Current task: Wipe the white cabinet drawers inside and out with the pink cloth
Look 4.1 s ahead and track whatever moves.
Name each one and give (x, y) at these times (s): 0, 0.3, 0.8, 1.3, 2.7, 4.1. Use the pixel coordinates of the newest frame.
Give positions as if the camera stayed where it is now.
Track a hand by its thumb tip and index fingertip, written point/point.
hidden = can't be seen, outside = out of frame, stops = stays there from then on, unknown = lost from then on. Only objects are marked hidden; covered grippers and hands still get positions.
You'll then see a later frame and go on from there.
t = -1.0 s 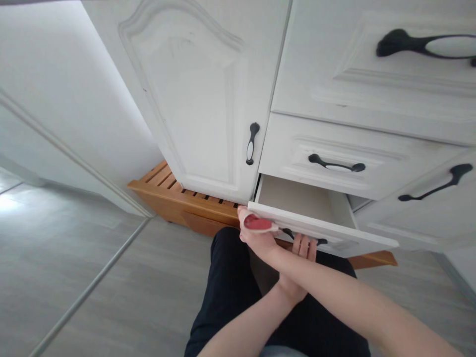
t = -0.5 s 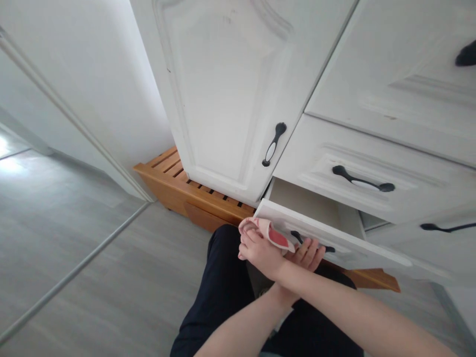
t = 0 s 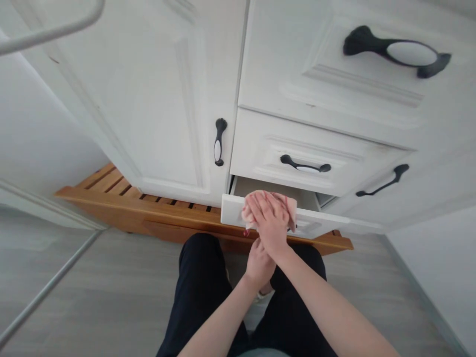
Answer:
pink cloth: (271, 209) (321, 217) (311, 239) hidden (240, 201) hidden
white drawer with black handle: (283, 218) (283, 218) (285, 213) (283, 215) (277, 199) (277, 199)
left hand: (276, 250)/(281, 235) (263, 249)/(267, 233) (268, 237)/(276, 222) (271, 234)/(278, 227) (258, 242)/(258, 230) (250, 291)/(252, 283)
right hand: (254, 218)/(247, 200) (307, 221)/(312, 203) (315, 232)/(331, 223) unknown

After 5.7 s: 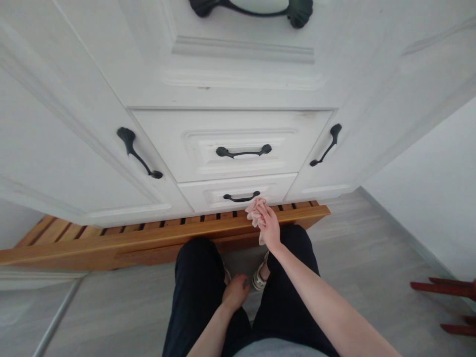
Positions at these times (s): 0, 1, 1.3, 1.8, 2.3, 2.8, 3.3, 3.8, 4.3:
pink cloth: (257, 212) (214, 203) (248, 203) (277, 195) (247, 194) (270, 196) (270, 208) (208, 219) (254, 253)
left hand: (249, 284)/(248, 280) (248, 283)/(247, 279) (248, 282)/(247, 279) (251, 282)/(249, 280) (247, 283)/(246, 279) (245, 282)/(245, 277) (249, 285)/(248, 281) (248, 288)/(251, 280) (241, 278)/(246, 268)
right hand: (264, 218)/(260, 203) (218, 208)/(202, 198) (243, 209)/(229, 210) (275, 203)/(265, 196) (239, 201)/(230, 198) (274, 194)/(268, 190) (277, 212)/(273, 206) (214, 221)/(213, 213) (250, 238)/(247, 234)

